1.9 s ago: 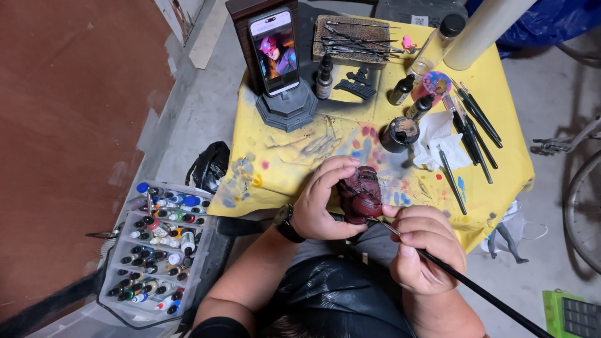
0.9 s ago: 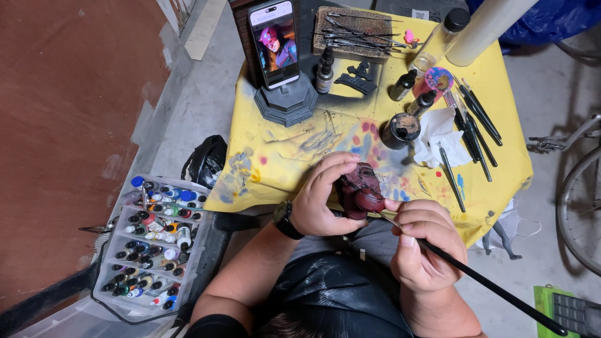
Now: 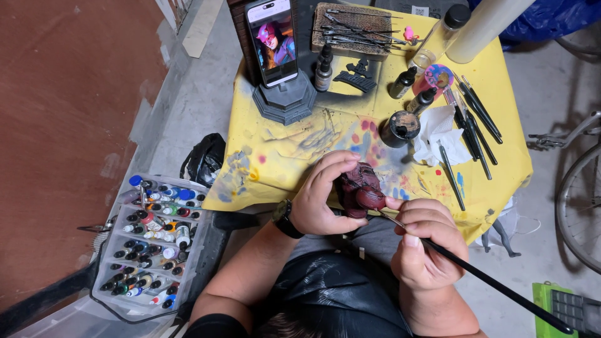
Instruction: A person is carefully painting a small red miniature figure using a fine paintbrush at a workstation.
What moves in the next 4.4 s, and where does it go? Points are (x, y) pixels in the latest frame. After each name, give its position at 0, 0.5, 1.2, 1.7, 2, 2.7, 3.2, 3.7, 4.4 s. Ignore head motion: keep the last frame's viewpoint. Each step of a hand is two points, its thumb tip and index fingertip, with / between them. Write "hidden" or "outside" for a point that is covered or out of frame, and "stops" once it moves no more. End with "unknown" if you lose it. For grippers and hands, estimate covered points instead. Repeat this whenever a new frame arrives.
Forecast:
dark red miniature figure: (360, 191) (360, 191) (360, 191) (361, 190) (361, 190) (352, 186) (355, 194) (353, 195) (350, 182)
long black fine paintbrush: (470, 269) (464, 269) (462, 269) (463, 269) (463, 269) (497, 253) (501, 252) (502, 249) (443, 205)
right hand: (410, 234)/(411, 229) (407, 230)/(407, 227) (407, 229)/(407, 226) (406, 229)/(406, 227) (407, 230)/(408, 227) (432, 223)/(432, 220) (443, 227)/(432, 222) (447, 225)/(434, 217) (419, 204)/(412, 199)

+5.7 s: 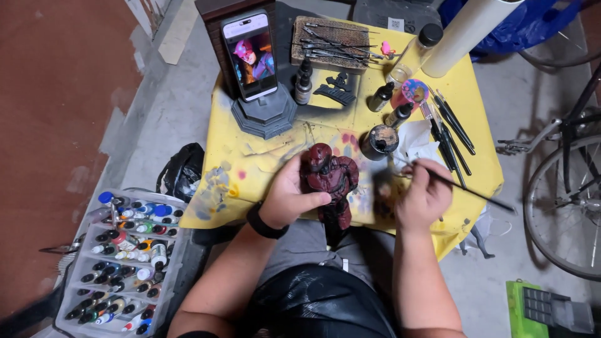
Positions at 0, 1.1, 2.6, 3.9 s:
dark red miniature figure: (331, 182) (330, 184) (330, 231) (338, 229)
long black fine paintbrush: (451, 183) (429, 167) (453, 291) (456, 290)
left hand: (333, 200)/(322, 154) (327, 199)/(324, 157) (326, 254)/(337, 214) (335, 241)/(341, 209)
right hand: (420, 163)/(419, 165) (401, 152)/(400, 156) (403, 265)/(400, 255) (403, 256)/(399, 250)

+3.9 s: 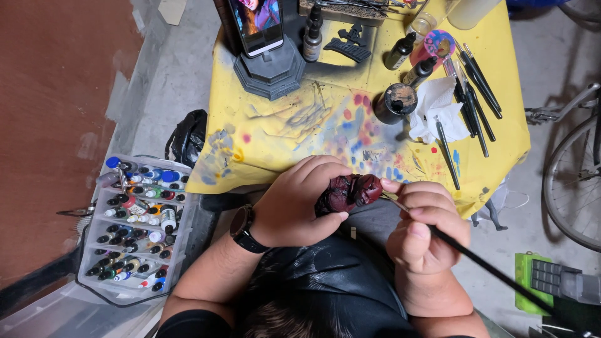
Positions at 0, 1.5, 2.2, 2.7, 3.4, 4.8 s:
dark red miniature figure: (347, 193) (354, 204) (354, 204) (357, 199) stops
long black fine paintbrush: (474, 258) (495, 268) (493, 270) (486, 277) (447, 281) (445, 280)
left hand: (344, 207)/(352, 172) (355, 226)/(362, 185) (352, 226)/(360, 184) (350, 221)/(360, 177) stops
right hand: (418, 222)/(412, 217) (431, 244)/(419, 234) (428, 245)/(418, 235) (426, 243)/(424, 231) (402, 244)/(404, 229) (400, 242)/(403, 227)

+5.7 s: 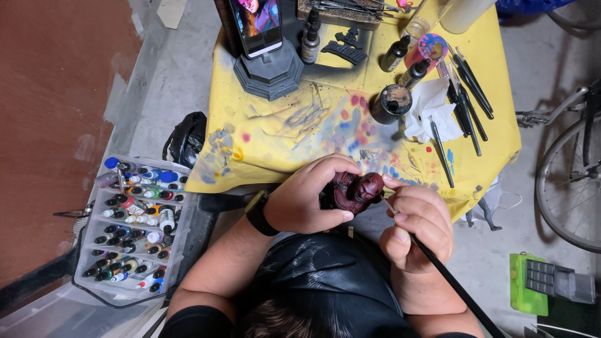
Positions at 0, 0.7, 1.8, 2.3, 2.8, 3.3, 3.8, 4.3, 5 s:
long black fine paintbrush: (441, 267) (442, 267) (442, 267) (442, 268) (469, 265) (481, 257) (482, 264) stops
left hand: (350, 211)/(358, 172) (351, 213)/(360, 171) (352, 212)/(360, 172) (353, 212)/(361, 172) (350, 214)/(360, 172) (355, 205)/(361, 164) (353, 199)/(359, 166) stops
right hand: (397, 232)/(400, 218) (399, 234)/(401, 219) (400, 233)/(402, 219) (400, 233)/(403, 219) (412, 225)/(408, 215) (425, 223)/(419, 213) stops

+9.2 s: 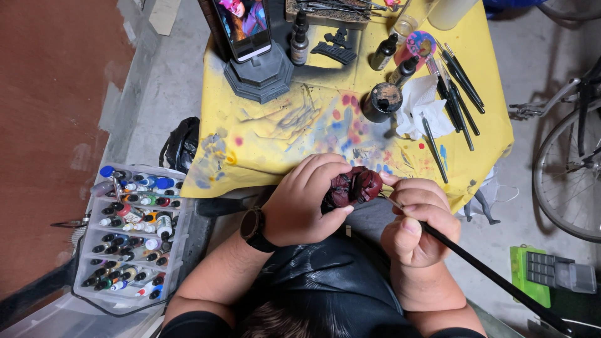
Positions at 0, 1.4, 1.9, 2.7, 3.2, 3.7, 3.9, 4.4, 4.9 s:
long black fine paintbrush: (473, 261) (473, 261) (483, 260) (492, 240) (487, 243) (487, 246) stops
right hand: (409, 219)/(407, 212) (412, 220)/(410, 212) (416, 219)/(412, 212) (431, 226)/(421, 220) (427, 225)/(421, 218) (422, 226)/(418, 218) stops

